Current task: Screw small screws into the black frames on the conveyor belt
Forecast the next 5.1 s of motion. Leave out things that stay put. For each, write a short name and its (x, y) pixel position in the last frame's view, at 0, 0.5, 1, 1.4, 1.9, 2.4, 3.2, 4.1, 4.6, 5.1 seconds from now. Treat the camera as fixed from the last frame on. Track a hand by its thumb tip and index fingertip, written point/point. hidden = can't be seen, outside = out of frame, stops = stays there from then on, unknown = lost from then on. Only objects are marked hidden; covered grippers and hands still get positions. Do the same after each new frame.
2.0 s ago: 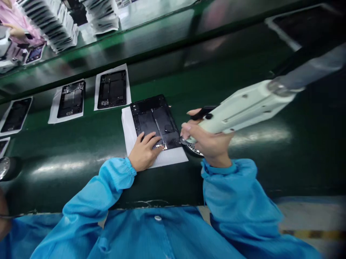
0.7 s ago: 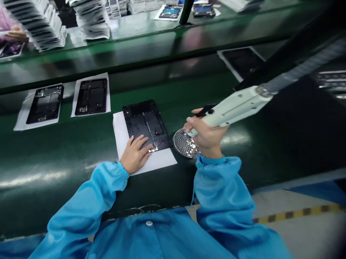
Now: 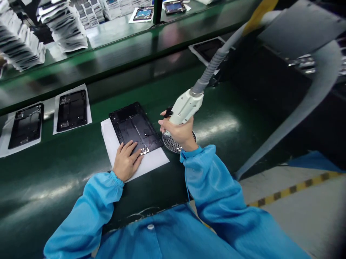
pale green electric screwdriver: (185, 109) (184, 108) (159, 128) (160, 135) (155, 133) (186, 122) (157, 143) (166, 141) (154, 138) (164, 130)
black tablet frame on white sheet: (135, 130) (136, 130) (128, 132) (129, 132) (128, 133) (129, 145) (100, 88) (85, 97) stops
black tablet frame on white sheet: (72, 110) (72, 110) (72, 110) (72, 110) (72, 110) (72, 110) (72, 110) (32, 123) (31, 115) (103, 119)
left hand: (142, 156)/(142, 151) (140, 158)/(141, 150) (143, 157)/(144, 150) (144, 158)/(145, 150) (142, 157)/(144, 150) (118, 158)/(113, 162) (92, 109)/(87, 106) (47, 145)/(44, 142) (45, 136)/(49, 131) (104, 157)/(112, 150)
right hand: (158, 120)/(162, 116) (159, 120)/(164, 116) (134, 141)/(137, 136) (135, 147)/(137, 143) (132, 147)/(135, 141) (151, 138)/(155, 130) (141, 148)/(141, 143) (146, 149)/(147, 142) (139, 145)/(136, 132) (148, 137)/(150, 132)

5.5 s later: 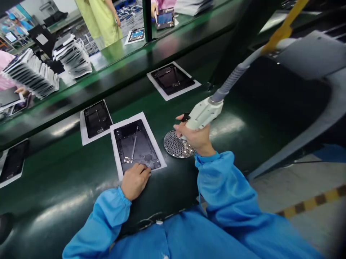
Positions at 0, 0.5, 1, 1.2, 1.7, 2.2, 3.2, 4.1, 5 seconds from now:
pale green electric screwdriver: (203, 114) (194, 114) (191, 114) (198, 113) (198, 113) (199, 113) (192, 119) (156, 135) (205, 113)
black tablet frame on white sheet: (136, 147) (137, 146) (137, 147) (136, 147) (136, 147) (135, 147) (131, 150) (125, 141) (129, 139)
left hand: (149, 173)/(149, 169) (149, 169)/(150, 167) (130, 160)/(130, 157) (132, 159)/(130, 160) (143, 167)/(143, 168) (144, 166)/(143, 167) (146, 171)/(147, 168) (147, 159)/(149, 156) (144, 158)/(143, 152)
right hand: (174, 125)/(177, 119) (170, 123)/(172, 117) (169, 124)/(171, 119) (169, 125)/(172, 119) (169, 126)/(172, 121) (169, 126)/(172, 120) (159, 134)/(163, 127) (137, 148)/(138, 142) (171, 126)/(176, 120)

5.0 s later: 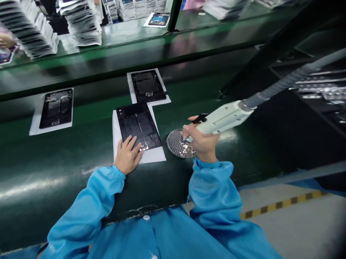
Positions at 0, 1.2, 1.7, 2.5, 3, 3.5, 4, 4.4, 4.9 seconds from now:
pale green electric screwdriver: (224, 119) (210, 119) (197, 121) (157, 127) (160, 130) stops
left hand: (142, 151)/(141, 144) (139, 154)/(139, 148) (139, 155)/(141, 149) (141, 156)/(143, 150) (141, 156)/(143, 152) stops
right hand: (182, 124)/(189, 120) (181, 124)/(186, 120) (160, 129)/(164, 122) (136, 136)/(138, 130) (133, 141)/(135, 134) (131, 144)/(134, 135) (131, 145)/(133, 137) stops

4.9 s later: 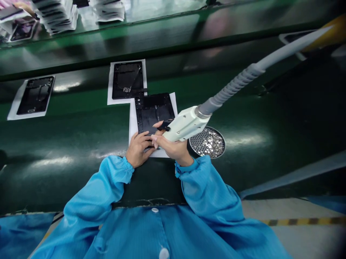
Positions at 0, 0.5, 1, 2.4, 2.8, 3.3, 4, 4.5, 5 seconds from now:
pale green electric screwdriver: (187, 124) (189, 120) (180, 124) (267, 113) (265, 112) (265, 113) (228, 117) (187, 127) (187, 131)
black tablet frame on white sheet: (155, 119) (155, 120) (155, 120) (164, 119) (164, 119) (161, 119) (155, 122) stops
right hand: (152, 134)/(155, 127) (157, 126)/(162, 120) (153, 131)/(157, 124) (214, 116)/(224, 110) (213, 117)/(222, 112) (212, 118)/(221, 113) (177, 126)/(183, 119) (154, 134)/(158, 128) (153, 139)/(158, 132)

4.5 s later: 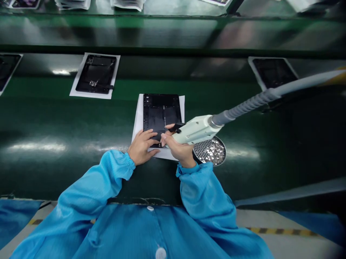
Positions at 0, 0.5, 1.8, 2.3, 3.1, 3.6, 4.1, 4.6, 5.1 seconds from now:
pale green electric screwdriver: (197, 130) (196, 134) (241, 143) (198, 141) (190, 137) (188, 134) (211, 133) (214, 135) (208, 137)
black tablet frame on white sheet: (162, 119) (161, 120) (176, 123) (164, 72) (124, 70) stops
black tablet frame on white sheet: (96, 73) (96, 73) (96, 73) (96, 73) (64, 67) (75, 75) (160, 120) (165, 129) (161, 128)
left hand: (158, 150)/(160, 143) (158, 150)/(160, 143) (139, 139)/(131, 146) (129, 90)/(126, 90) (59, 94)/(64, 93) (79, 95)/(80, 95) (150, 147)/(152, 149) (150, 152)/(150, 152) (150, 151)/(150, 152)
right hand: (161, 133)/(166, 127) (159, 138)/(164, 132) (192, 138)/(198, 133) (177, 138)/(177, 133) (172, 135)/(171, 126) (172, 132)/(171, 128) (184, 133)/(185, 126) (214, 141)/(193, 142) (198, 146)/(186, 139)

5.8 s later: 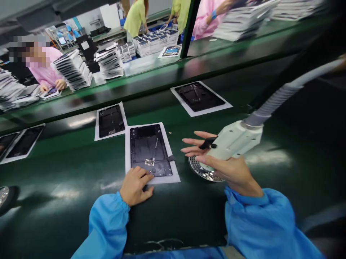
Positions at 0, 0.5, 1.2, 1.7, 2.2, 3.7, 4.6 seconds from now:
pale green electric screwdriver: (235, 142) (255, 130) (219, 131) (220, 130) (240, 130) (194, 157) (237, 135)
black tablet frame on white sheet: (150, 150) (163, 153) (170, 152) (167, 151) (169, 150) (146, 155) (166, 148)
left hand: (152, 184)/(154, 177) (151, 178)/(156, 174) (160, 161)/(156, 156) (156, 159)/(155, 159) (161, 165)/(160, 167) (165, 170)/(163, 173) (165, 168)/(158, 172)
right hand: (194, 155)/(195, 135) (210, 138)/(217, 133) (189, 139)/(193, 132) (188, 140)/(192, 135) (193, 139)/(200, 132) (160, 165)/(164, 156) (196, 142)/(202, 134)

